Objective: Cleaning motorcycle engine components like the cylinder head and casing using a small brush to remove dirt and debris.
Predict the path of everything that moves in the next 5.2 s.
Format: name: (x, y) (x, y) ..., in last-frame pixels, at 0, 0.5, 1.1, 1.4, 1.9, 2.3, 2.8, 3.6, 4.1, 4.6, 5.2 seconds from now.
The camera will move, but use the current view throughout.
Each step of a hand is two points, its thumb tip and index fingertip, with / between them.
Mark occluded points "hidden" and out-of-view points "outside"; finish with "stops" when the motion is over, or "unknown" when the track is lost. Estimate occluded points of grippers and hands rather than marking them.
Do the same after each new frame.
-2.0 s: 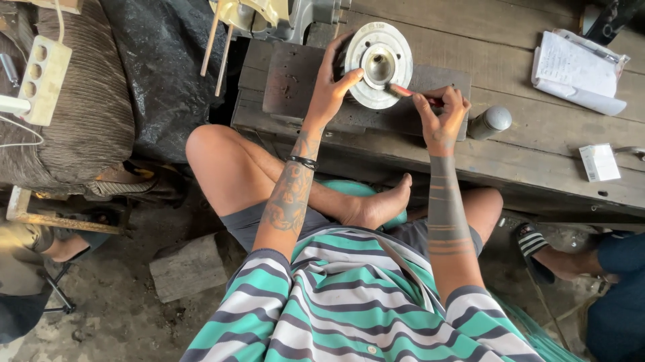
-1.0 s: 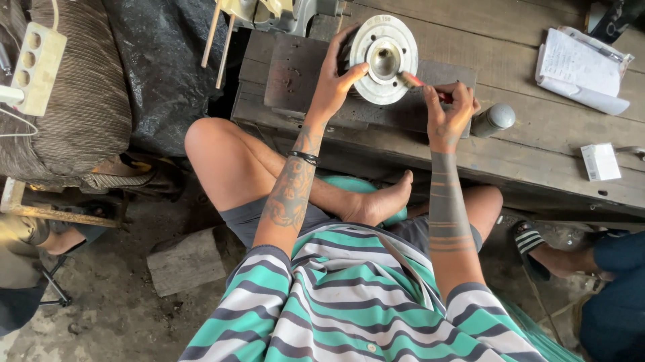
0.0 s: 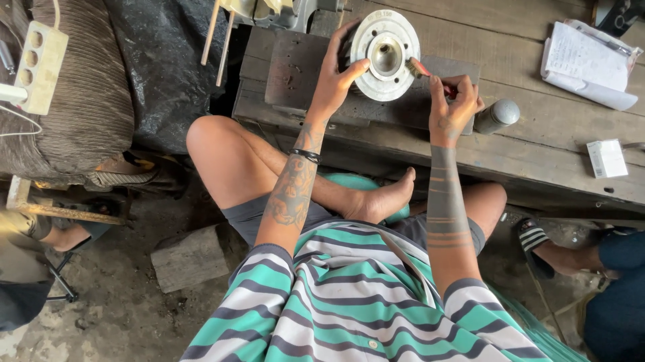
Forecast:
left hand: (367, 60)/(359, 23) (368, 60)/(360, 23) (367, 60)/(360, 23) (367, 59)/(360, 23) (367, 60)/(359, 23) (367, 59)/(360, 23) (368, 60)/(359, 24) (366, 61)/(354, 24) (366, 60)/(353, 23) (356, 57)/(354, 24) (353, 57)/(349, 25)

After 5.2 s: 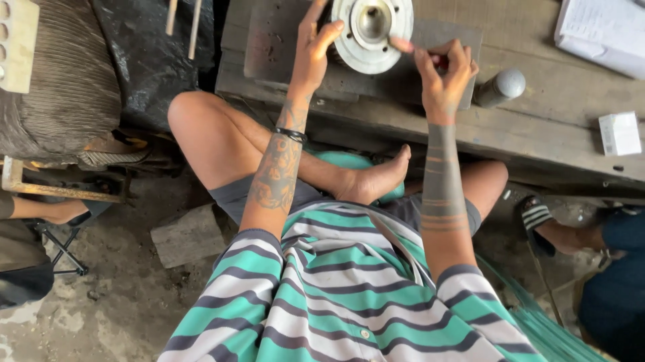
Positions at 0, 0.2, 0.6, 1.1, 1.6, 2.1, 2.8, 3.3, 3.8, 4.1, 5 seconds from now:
round finned aluminum cylinder head: (372, 28) (369, 24) outside outside (352, 10) (352, 10) (352, 10) (352, 10) (352, 10) (352, 10) outside
small red-handled wire brush: (417, 51) (420, 51) (422, 40) (435, 42) (439, 40) (435, 35) (436, 31) (445, 20) (448, 21) (441, 21) (452, 3)
left hand: (337, 25)/outside (336, 22)/outside (337, 13)/outside (328, 9)/outside (332, 25)/outside (413, 184)/(414, 179) (470, 198)/(465, 186) (442, 179)/(454, 144) (413, 196)/(394, 200) (389, 181)/(397, 147) outside
right hand: (421, 54)/(431, 66) (423, 52)/(433, 63) (424, 39)/(433, 51) (444, 38)/(448, 46) (449, 48)/(452, 51) (449, 48)/(454, 53) (449, 44)/(459, 46) (459, 30)/(467, 33) (459, 34)/(463, 37) (455, 34)/(458, 41) outside/(466, 12)

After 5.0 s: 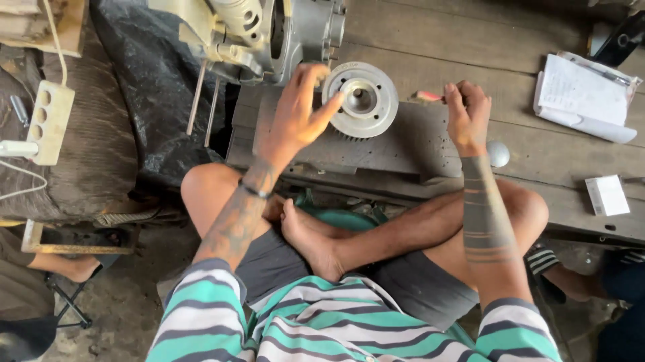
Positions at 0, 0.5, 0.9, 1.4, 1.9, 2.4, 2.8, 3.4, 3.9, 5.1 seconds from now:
round finned aluminum cylinder head: (360, 100) (387, 110) (394, 114) (399, 103) stops
small red-handled wire brush: (435, 98) (438, 88) (434, 109) (456, 110) (412, 136) (456, 107) (446, 115) (455, 111) (436, 124) (432, 134)
left hand: (346, 102)/(332, 82) (392, 86)/(414, 71) (403, 81)/(429, 85) (393, 76)/(429, 71) (396, 76)/(429, 70) (397, 75)/(427, 70) (400, 75)/(428, 71) (404, 76)/(428, 70) (406, 75)/(428, 73) (401, 74)/(424, 68)
right hand: (449, 84)/(449, 104) (455, 74)/(449, 93) (442, 79)/(445, 100) (472, 84)/(477, 102) (442, 102)/(448, 118) (476, 87)/(481, 104) (462, 92)/(468, 110) (473, 91)/(475, 103) (463, 94)/(467, 109) (452, 102)/(461, 120)

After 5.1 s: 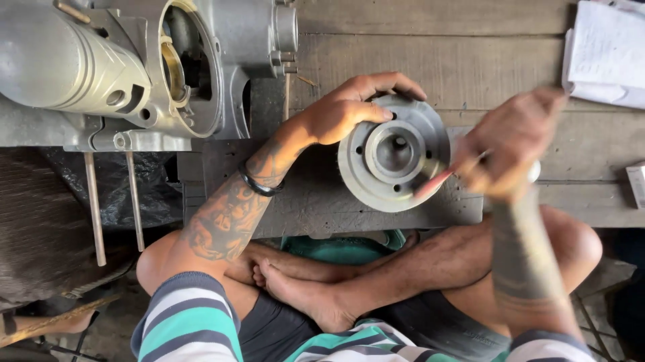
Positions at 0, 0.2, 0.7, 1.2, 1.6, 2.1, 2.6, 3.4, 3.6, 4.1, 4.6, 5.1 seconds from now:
round finned aluminum cylinder head: (394, 153) (398, 150) (395, 150) (397, 152) (399, 151) (400, 153) (401, 152) (402, 151) stops
small red-handled wire brush: (441, 178) (479, 138) (447, 179) (469, 158) (477, 147) (427, 195) (477, 149) (442, 182) (484, 149) (436, 195) (486, 149) (441, 194)
left hand: (390, 117)/(425, 102) (392, 118)/(427, 102) (393, 111)/(426, 92) (392, 118)/(426, 98) (375, 121)/(404, 100) (382, 120)/(411, 102) (377, 124)/(420, 98) (382, 122)/(419, 98) (393, 117)/(409, 102) (395, 116)/(419, 104) (398, 102)/(408, 97) (399, 103)/(423, 95)
right hand: (468, 135)/(481, 154) (505, 103)/(520, 132) (473, 133)/(486, 156) (491, 119)/(505, 143) (500, 111)/(511, 139) (458, 144)/(474, 160) (501, 112)/(514, 138) (466, 141)/(482, 155) (505, 114)/(518, 137) (471, 148)/(486, 162) (503, 114)/(517, 137) (472, 149)/(486, 161)

